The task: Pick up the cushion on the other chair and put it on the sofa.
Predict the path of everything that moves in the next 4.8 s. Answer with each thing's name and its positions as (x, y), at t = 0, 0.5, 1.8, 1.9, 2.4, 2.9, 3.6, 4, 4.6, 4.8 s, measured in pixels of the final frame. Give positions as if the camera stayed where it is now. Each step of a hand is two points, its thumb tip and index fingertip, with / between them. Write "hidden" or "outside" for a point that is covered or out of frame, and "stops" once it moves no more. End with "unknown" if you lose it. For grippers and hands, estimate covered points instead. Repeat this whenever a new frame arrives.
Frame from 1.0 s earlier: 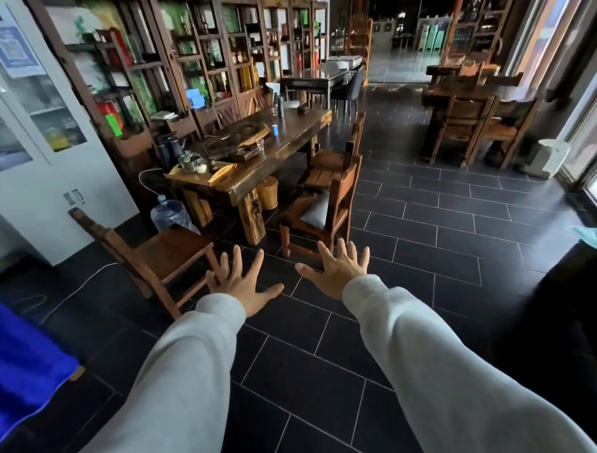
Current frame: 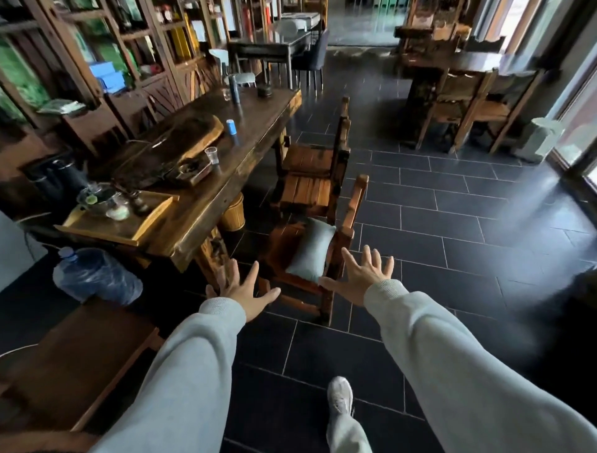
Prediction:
dark gray rectangular cushion: (312, 250) (312, 250) (312, 247) (310, 244) (300, 279) (323, 440) outside outside hidden hidden
left hand: (277, 289)/(254, 262) (297, 210)/(280, 195) (318, 228)/(320, 227) (319, 224)/(319, 225) (318, 244)/(310, 247) (322, 360)/(335, 358) outside outside unknown
right hand: (320, 277)/(343, 247) (314, 190)/(331, 190) (309, 252)/(309, 276) (311, 249)/(309, 277) (319, 309)/(305, 330) outside outside unknown

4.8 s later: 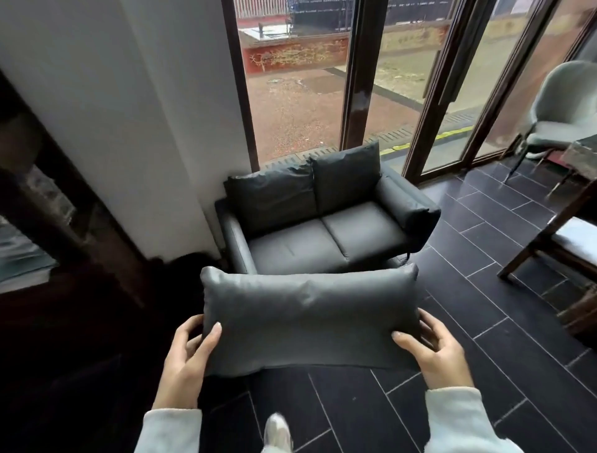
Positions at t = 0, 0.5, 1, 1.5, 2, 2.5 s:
dark gray rectangular cushion: (311, 319) (315, 180) (283, 171) (263, 221) (259, 246) (258, 241)
left hand: (220, 330)/(212, 313) (262, 178)/(254, 182) (254, 179)/(240, 193) (259, 245)/(261, 249) (268, 270)/(267, 275) (262, 258)/(254, 269)
right hand: (393, 338)/(409, 310) (365, 178)/(377, 172) (306, 150)/(310, 150) (259, 197)/(261, 199) (248, 225)/(248, 227) (254, 218)/(258, 218)

